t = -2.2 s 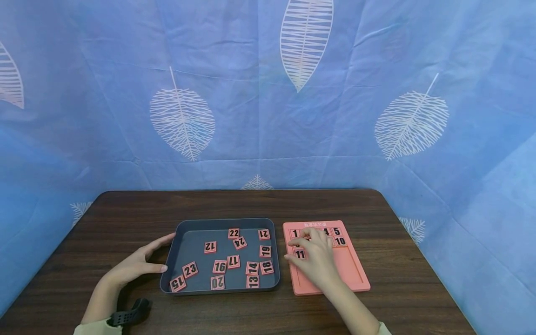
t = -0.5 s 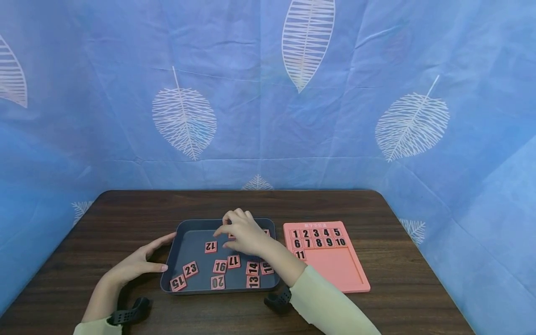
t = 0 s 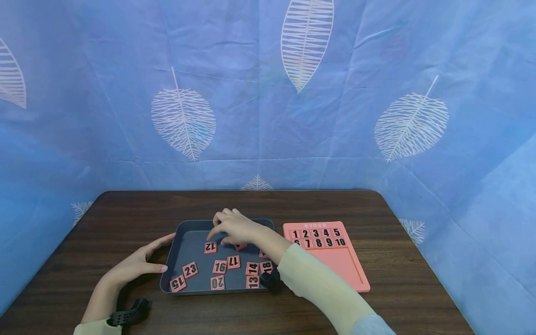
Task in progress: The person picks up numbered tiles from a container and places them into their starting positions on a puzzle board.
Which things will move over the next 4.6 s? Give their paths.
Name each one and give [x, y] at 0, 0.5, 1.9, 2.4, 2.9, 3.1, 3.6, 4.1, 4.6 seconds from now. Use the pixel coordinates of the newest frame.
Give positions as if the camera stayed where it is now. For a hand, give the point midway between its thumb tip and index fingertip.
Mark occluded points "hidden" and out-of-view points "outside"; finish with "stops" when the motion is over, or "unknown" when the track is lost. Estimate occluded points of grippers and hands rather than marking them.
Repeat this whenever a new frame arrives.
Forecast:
pink number 12 tile: [210, 248] [210, 247] [216, 239] [232, 233] [254, 230] [264, 232] [289, 238] [305, 248] [313, 254]
right hand: [219, 243] [215, 246] [225, 240] [241, 234] [262, 235] [272, 237] [296, 242] [314, 255] [321, 262]

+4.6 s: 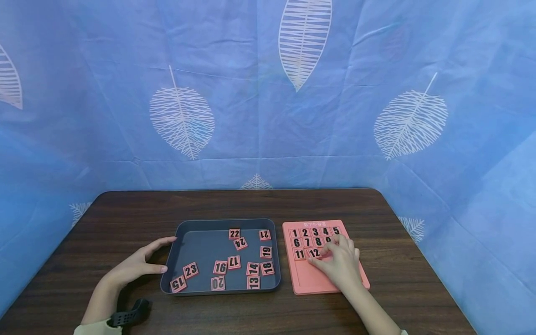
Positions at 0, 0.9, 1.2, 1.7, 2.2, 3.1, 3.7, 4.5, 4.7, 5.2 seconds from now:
pink number 13 tile: [253, 283] [253, 283] [253, 283] [253, 283] [253, 283] [253, 283] [253, 282] [256, 278] [256, 278] [260, 270]
right hand: [321, 260] [321, 260] [321, 258] [313, 248] [293, 244] [261, 273] [261, 283] [266, 282] [266, 282] [269, 274]

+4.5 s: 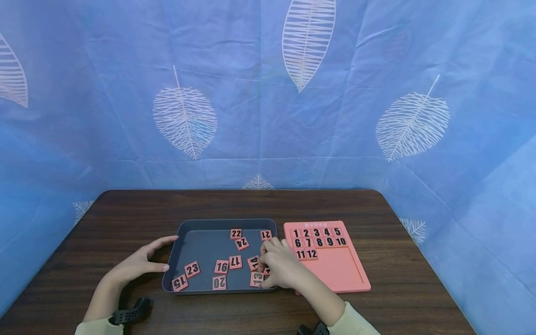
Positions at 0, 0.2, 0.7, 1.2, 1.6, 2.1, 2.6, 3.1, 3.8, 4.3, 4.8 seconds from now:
pink number 13 tile: [257, 278] [257, 278] [261, 270] [276, 260] [294, 256] [317, 253] [326, 252] [324, 252] hidden hidden [324, 253]
right hand: [267, 282] [267, 282] [270, 274] [285, 266] [302, 262] [325, 259] [334, 258] [333, 258] [324, 247] [293, 250] [268, 259]

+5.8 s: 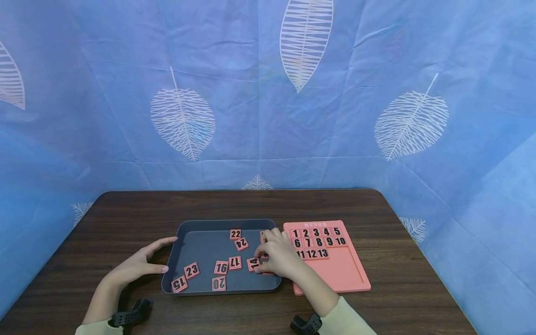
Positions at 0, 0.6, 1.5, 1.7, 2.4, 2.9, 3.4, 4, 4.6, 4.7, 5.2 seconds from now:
pink number 14 tile: [254, 264] [256, 260] [295, 250] [304, 249] [332, 251] stops
right hand: [260, 265] [265, 264] [303, 255] [312, 255] [339, 257] [343, 259] [343, 259] [338, 252] [312, 248] [304, 249] [274, 255]

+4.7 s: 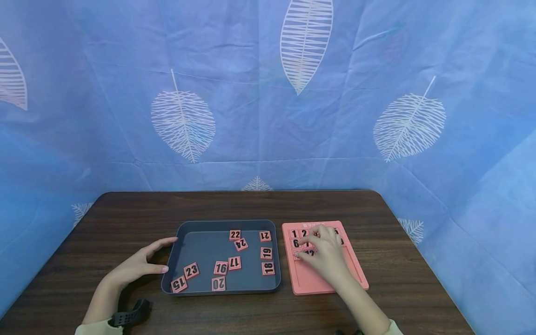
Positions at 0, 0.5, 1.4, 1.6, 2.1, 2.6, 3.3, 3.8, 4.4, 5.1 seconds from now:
pink number 15 tile: [178, 285] [178, 285] [178, 285] [178, 285] [178, 285] [178, 285] [180, 285] [184, 282] [192, 273] [219, 259]
right hand: [303, 250] [274, 256] [220, 274] [208, 278] [191, 282] [185, 284] [184, 288] [191, 286] [198, 278] [225, 263]

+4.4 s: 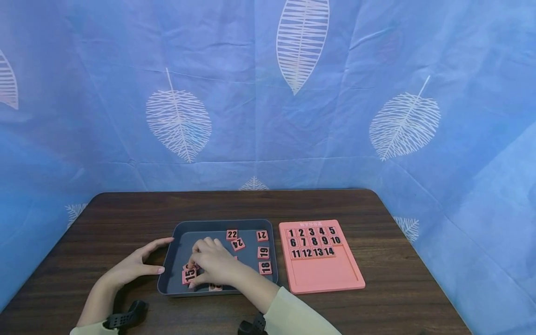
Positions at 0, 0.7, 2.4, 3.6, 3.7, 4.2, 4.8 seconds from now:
pink number 15 tile: [189, 274] [216, 260] [315, 244] [341, 248] stops
right hand: [195, 279] [222, 264] [320, 246] [347, 252] stops

